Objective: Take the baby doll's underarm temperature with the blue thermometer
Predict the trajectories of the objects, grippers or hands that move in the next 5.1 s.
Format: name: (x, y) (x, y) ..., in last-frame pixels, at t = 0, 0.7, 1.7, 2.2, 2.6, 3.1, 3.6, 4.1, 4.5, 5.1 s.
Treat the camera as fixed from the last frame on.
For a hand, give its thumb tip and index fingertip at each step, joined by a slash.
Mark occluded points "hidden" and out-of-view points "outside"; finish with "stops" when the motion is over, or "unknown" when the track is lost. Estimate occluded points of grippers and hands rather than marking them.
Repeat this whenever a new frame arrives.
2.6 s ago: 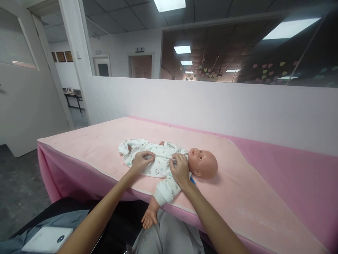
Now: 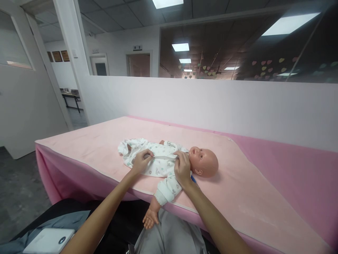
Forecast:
blue thermometer: (194, 181) (194, 181) (194, 181) (194, 181) (194, 181) (194, 181) (194, 181) (194, 181) (205, 189) hidden
left hand: (150, 157)/(152, 156) (152, 157)/(154, 155) (150, 153)/(148, 148) (150, 155)/(150, 146) (146, 154)/(147, 144) (150, 153)/(149, 147) (151, 153)/(152, 153) (175, 146)/(175, 142) (182, 158)/(183, 154) (174, 143)/(174, 141)
right hand: (179, 160)/(173, 154) (178, 156)/(176, 152) (182, 159)/(174, 152) (182, 159)/(175, 152) (181, 162)/(173, 153) (182, 160)/(174, 153) (182, 169)/(175, 171) (210, 204)/(210, 203) (219, 201)/(215, 200) (191, 148)/(187, 151)

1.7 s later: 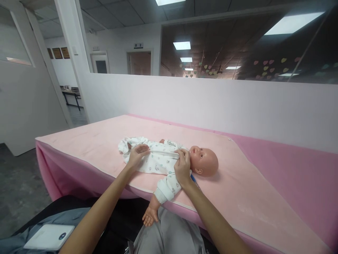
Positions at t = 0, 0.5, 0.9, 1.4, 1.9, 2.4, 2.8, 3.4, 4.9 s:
blue thermometer: (194, 179) (194, 179) (194, 179) (194, 179) (194, 179) (194, 179) (205, 188) hidden hidden
left hand: (150, 152)/(148, 146) (150, 154)/(150, 145) (147, 152)/(148, 143) (150, 152)/(149, 145) (151, 151)/(152, 151) (176, 145)/(175, 141) (182, 157)/(183, 153) (174, 142)/(175, 140) (172, 144)/(171, 145)
right hand: (182, 158)/(174, 151) (182, 158)/(175, 151) (181, 161)/(173, 151) (182, 158)/(175, 152) (182, 168)/(175, 169) (210, 203)/(210, 202) (219, 200)/(214, 199) (191, 147)/(187, 150) (178, 148)/(176, 149)

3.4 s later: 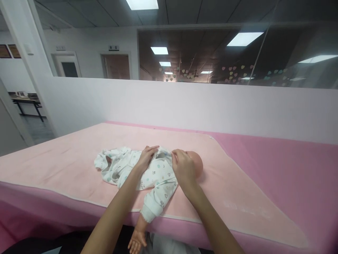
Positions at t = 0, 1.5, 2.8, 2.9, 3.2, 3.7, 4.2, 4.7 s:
left hand: (159, 148)/(159, 146) (158, 149)/(157, 150) stops
right hand: (175, 153)/(172, 156) (164, 154)/(162, 155) (195, 150)/(189, 152) stops

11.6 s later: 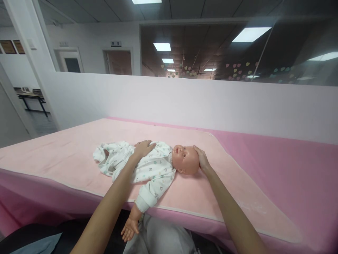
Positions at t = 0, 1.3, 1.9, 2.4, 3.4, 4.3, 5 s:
right hand: (193, 145)/(189, 149) (193, 145)/(189, 149) (193, 145)/(189, 149) (195, 145)/(193, 142) (190, 149)/(187, 149) unknown

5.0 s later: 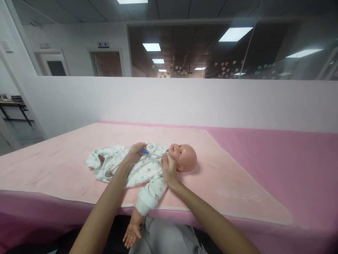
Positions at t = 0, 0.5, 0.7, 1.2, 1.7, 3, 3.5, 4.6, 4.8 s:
blue thermometer: (151, 154) (154, 152) (154, 151) (155, 150) (156, 149) (160, 149) (162, 148) (165, 148) (182, 165)
right hand: (164, 153)/(164, 163) (165, 153)/(163, 159) (164, 154)/(163, 157) (166, 152)/(164, 154) (170, 151)/(166, 152) (174, 150)/(170, 153) (176, 150)/(171, 152) (182, 150)/(178, 153) (196, 169)/(194, 169)

